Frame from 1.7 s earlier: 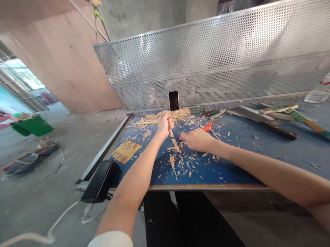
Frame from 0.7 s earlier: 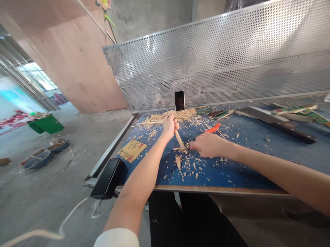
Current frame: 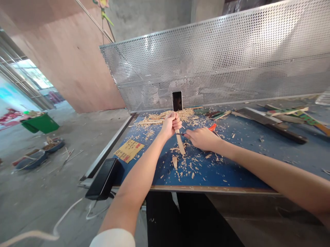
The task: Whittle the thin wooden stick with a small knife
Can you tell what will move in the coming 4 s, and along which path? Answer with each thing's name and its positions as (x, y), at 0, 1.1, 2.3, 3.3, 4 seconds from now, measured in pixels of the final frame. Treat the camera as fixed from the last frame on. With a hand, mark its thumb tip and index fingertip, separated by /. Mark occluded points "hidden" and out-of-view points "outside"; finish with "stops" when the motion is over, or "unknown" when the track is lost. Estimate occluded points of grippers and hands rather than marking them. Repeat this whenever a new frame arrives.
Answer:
small red-handled knife: (186, 135) (189, 129) (194, 126) (188, 136) (188, 137)
left hand: (177, 110)/(175, 118) (179, 110)/(181, 115) (179, 110)/(183, 115) (178, 110)/(180, 122) (180, 109)/(181, 121)
right hand: (187, 135)/(190, 137) (192, 130)/(189, 129) (192, 128)/(191, 131) (188, 137)/(189, 140) (188, 138)/(187, 141)

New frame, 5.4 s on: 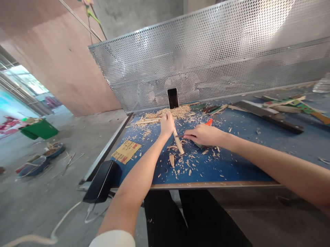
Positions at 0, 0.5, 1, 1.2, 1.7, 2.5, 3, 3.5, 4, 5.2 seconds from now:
thin wooden stick: (176, 135) (176, 135) (175, 136) (175, 135) (170, 132) (166, 131) (169, 129) (170, 126) (173, 128) (172, 129)
small red-handled knife: (185, 137) (182, 138) (183, 140) (181, 138) (184, 141) (182, 133) (183, 136) (185, 132) (185, 139) (188, 129)
left hand: (169, 108)/(170, 120) (172, 109)/(171, 120) (170, 111)/(169, 122) (170, 112)/(170, 122) (163, 112)/(165, 120) (159, 107)/(160, 118) (164, 107)/(169, 112) (172, 111)/(173, 118) (171, 111)/(174, 120) (169, 116)/(172, 123)
right hand: (185, 136)/(188, 140) (183, 138)/(186, 140) (183, 140)/(188, 142) (182, 139)/(186, 140) (184, 142)/(188, 146) (184, 134)/(185, 137) (182, 137)/(184, 139) (187, 135)/(185, 135) (186, 140)/(183, 141) (187, 130)/(190, 134)

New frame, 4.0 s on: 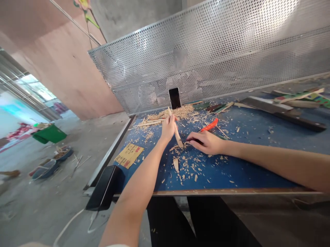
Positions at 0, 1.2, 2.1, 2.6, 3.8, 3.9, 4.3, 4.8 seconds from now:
thin wooden stick: (176, 130) (175, 130) (178, 131) (180, 131) (185, 119) (185, 119) (187, 116) (189, 117)
small red-handled knife: (189, 141) (192, 130) (191, 132) (191, 131) (196, 118) (195, 118) (192, 121) (193, 121)
left hand: (173, 112)/(177, 121) (171, 117)/(175, 125) (179, 117)/(180, 126) (180, 117)/(180, 126) (192, 121)/(192, 117) (193, 120)/(190, 115) (194, 119)/(193, 119) (195, 119)/(192, 124)
right hand: (190, 142)/(187, 143) (191, 131)/(195, 135) (192, 134)/(190, 133) (192, 132)/(190, 131) (196, 121)/(196, 123) (195, 122)/(196, 123) (194, 123)/(196, 128) (194, 123)/(197, 128)

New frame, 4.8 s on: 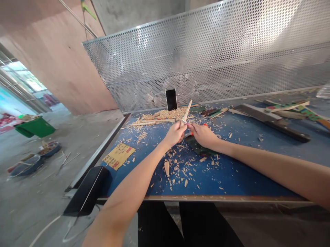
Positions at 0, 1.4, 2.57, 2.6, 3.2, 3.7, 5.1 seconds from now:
thin wooden stick: (184, 121) (184, 123) (186, 124) (186, 125) (180, 124) (177, 125) (174, 125)
small red-handled knife: (188, 124) (187, 126) (195, 118) (197, 116) (191, 121) (187, 128) (186, 129)
left hand: (189, 123)/(186, 128) (186, 126)/(184, 132) (190, 129)/(187, 132) (191, 129)/(187, 133) (185, 127)/(182, 131) (177, 123)/(180, 127) (175, 122)/(177, 120)
right hand: (189, 126)/(191, 132) (191, 128)/(192, 132) (197, 118)/(199, 124) (197, 117)/(199, 124) (191, 122)/(194, 131) (189, 129)/(192, 136) (187, 131)/(185, 132)

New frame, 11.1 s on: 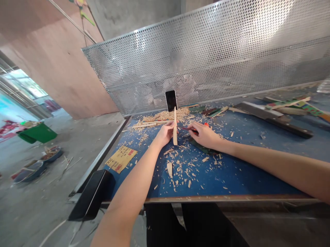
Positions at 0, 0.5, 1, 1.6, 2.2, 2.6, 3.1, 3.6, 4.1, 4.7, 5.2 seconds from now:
small red-handled knife: (187, 129) (185, 131) (184, 132) (184, 132) (184, 134) (184, 134) (184, 136) (183, 132) stops
right hand: (190, 131)/(188, 131) (189, 133)/(187, 133) (188, 134)/(187, 135) (188, 135)/(187, 136) (188, 136)/(187, 138) (189, 136)/(188, 139) (188, 136)/(189, 139) (187, 135)/(187, 136) stops

